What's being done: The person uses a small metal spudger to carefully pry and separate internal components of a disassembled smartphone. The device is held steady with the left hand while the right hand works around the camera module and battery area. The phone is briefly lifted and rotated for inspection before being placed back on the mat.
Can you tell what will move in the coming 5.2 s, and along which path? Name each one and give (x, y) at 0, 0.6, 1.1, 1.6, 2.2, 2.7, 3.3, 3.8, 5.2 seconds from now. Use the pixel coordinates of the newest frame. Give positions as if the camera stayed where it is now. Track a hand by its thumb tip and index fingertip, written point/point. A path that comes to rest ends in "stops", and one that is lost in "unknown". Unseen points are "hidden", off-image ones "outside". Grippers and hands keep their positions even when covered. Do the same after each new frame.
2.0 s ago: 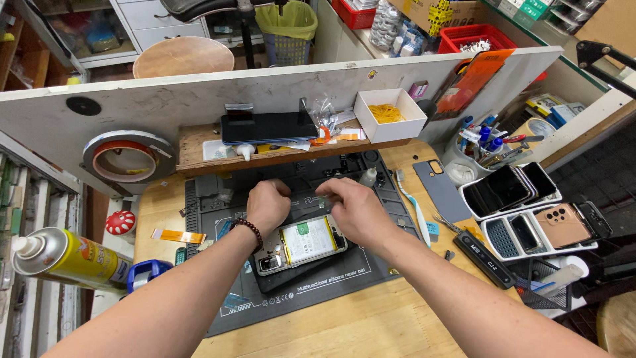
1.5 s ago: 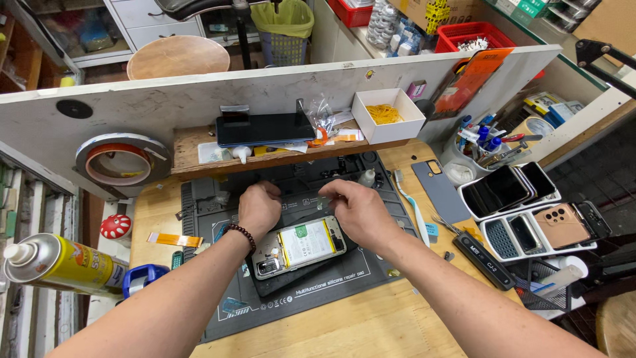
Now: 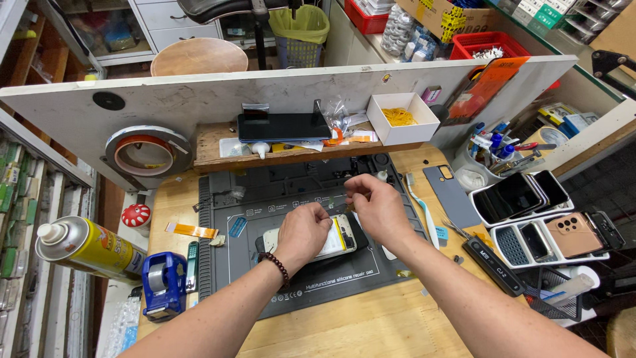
small brass metal tool: hidden hidden hidden hidden hidden (344, 198) (347, 202) (367, 205) (362, 220)
left hand: (330, 222)/(326, 222) (329, 222)/(325, 223) (328, 220)/(326, 220) (328, 219)/(327, 218) (331, 220)/(329, 219) (329, 220)/(329, 218) (330, 222)/(329, 220) (299, 199)/(301, 194) (332, 266)/(317, 216)
right hand: (356, 194)/(347, 185) (340, 196)/(336, 190) (336, 195)/(327, 188) (342, 193)/(333, 179) (345, 194)/(333, 184) (350, 198)/(334, 185) (348, 197)/(338, 183) (370, 194)/(364, 183) (365, 212)/(356, 203)

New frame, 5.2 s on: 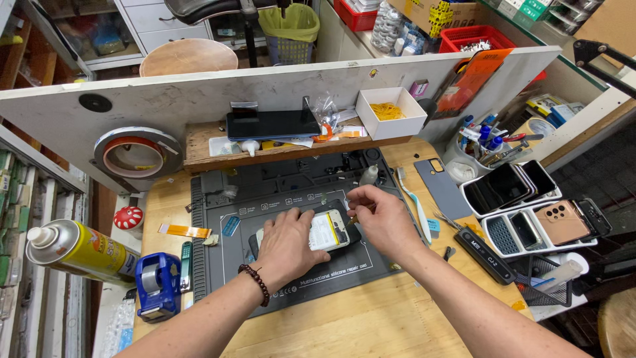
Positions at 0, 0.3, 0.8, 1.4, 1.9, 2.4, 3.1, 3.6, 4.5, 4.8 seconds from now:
small brass metal tool: (356, 216) (356, 216) (355, 213) (349, 214) (347, 207) (348, 205) stops
left hand: (327, 261)/(311, 213) (327, 258)/(311, 216) (327, 260)/(309, 214) (328, 261)/(311, 218) (326, 259)/(311, 212) (328, 247)/(311, 208) (328, 247)/(311, 209) (329, 247)/(311, 208) (329, 247)/(309, 207) (331, 238)/(318, 209)
right hand: (358, 207)/(349, 199) (359, 206)/(352, 197) (355, 201)/(354, 196) (345, 202)/(339, 195) (347, 209)/(346, 201) (346, 208)/(342, 200) (348, 203)/(339, 196) (339, 201)/(324, 196) (359, 198)/(344, 188) (354, 196)/(344, 184)

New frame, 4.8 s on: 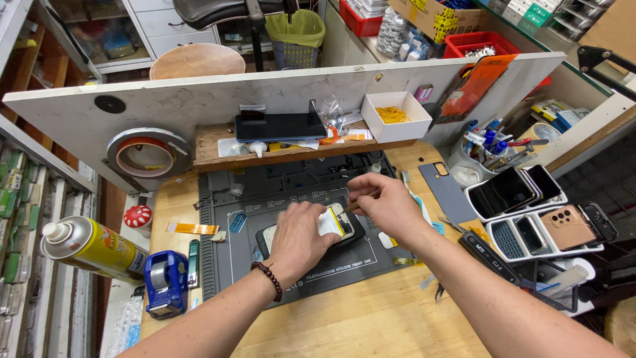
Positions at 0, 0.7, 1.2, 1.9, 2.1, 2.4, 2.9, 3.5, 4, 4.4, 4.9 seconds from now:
small brass metal tool: (356, 206) (359, 210) (354, 214) (345, 214) (343, 214) (343, 213) (357, 215) (361, 223) (362, 223) hidden hidden
left hand: (336, 240)/(323, 211) (287, 195)/(293, 192) (286, 195)/(291, 188) (280, 193)/(286, 183) (309, 203)/(313, 196) (330, 225)/(337, 217) (336, 232)/(334, 219) (339, 250)/(319, 218) (338, 250)/(318, 217) (338, 249)/(317, 219) (335, 242)/(317, 211)
right hand: (359, 199)/(349, 187) (365, 201)/(359, 193) (361, 206)/(353, 199) (348, 206)/(337, 198) (340, 201)/(331, 194) (349, 204)/(333, 197) (359, 204)/(354, 197) (366, 213)/(360, 206) (366, 214)/(359, 206) (353, 219)/(363, 216) (351, 210)/(338, 204)

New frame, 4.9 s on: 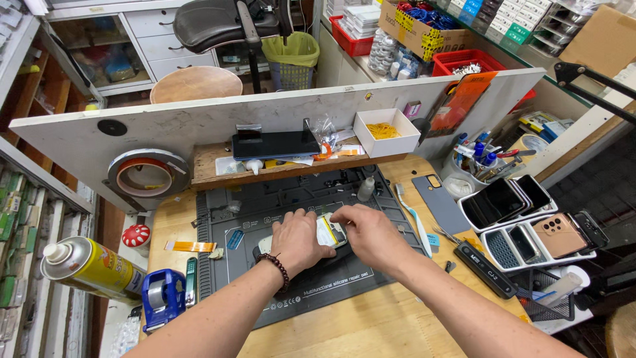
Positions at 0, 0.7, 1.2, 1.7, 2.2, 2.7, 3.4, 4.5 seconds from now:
small brass metal tool: hidden hidden (353, 221) (352, 224) (351, 222) (353, 232) (347, 233) hidden
left hand: (333, 256)/(314, 225) (333, 258)/(315, 229) (334, 258)/(314, 229) (334, 257)/(315, 229) (336, 244)/(329, 233) (323, 243)/(325, 241) stops
right hand: (347, 224)/(335, 218) (344, 223)/(335, 215) (355, 228)/(339, 215) (351, 227)/(337, 219) (352, 217)/(342, 204) (358, 226)/(349, 215) (348, 228)/(338, 221) (343, 233)/(327, 220)

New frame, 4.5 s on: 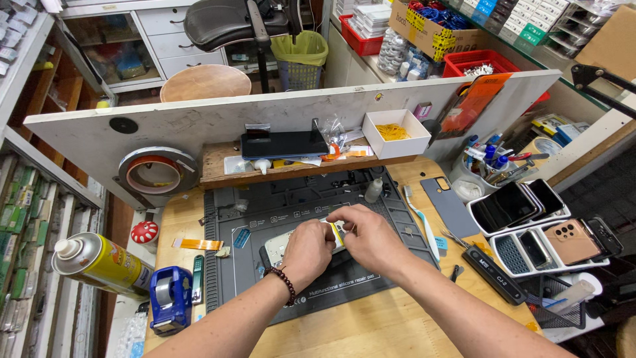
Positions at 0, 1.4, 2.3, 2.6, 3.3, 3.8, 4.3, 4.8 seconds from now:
small brass metal tool: hidden (354, 226) (368, 224) (369, 217) (355, 220) (353, 221) (349, 218) (345, 214)
left hand: (331, 244)/(332, 242) (334, 245)/(331, 239) (294, 213)/(297, 208) (292, 209)/(296, 204) (321, 269)/(301, 229) (321, 271)/(301, 231) unknown
right hand: (349, 234)/(334, 221) (356, 225)/(346, 210) (369, 221)/(364, 209) (369, 215)/(365, 205) (358, 217)/(353, 208) (357, 217)/(351, 208) (337, 214)/(326, 205) (351, 211)/(334, 198)

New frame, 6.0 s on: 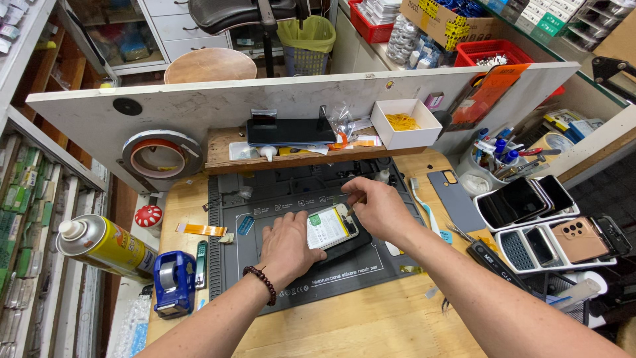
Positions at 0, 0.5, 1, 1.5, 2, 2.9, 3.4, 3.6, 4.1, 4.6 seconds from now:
small brass metal tool: (352, 207) (350, 207) (373, 204) (399, 231) (373, 225) (373, 240) (380, 245) (383, 247) (378, 248) (371, 244)
right hand: (359, 205)/(346, 191) (353, 207)/(336, 195) (377, 195)/(375, 188) (411, 226)/(409, 235) (386, 224)/(380, 225) (380, 249)/(378, 244) (384, 256)/(383, 248) (384, 257)/(385, 249) (377, 260)/(383, 250) (369, 249)/(376, 230)

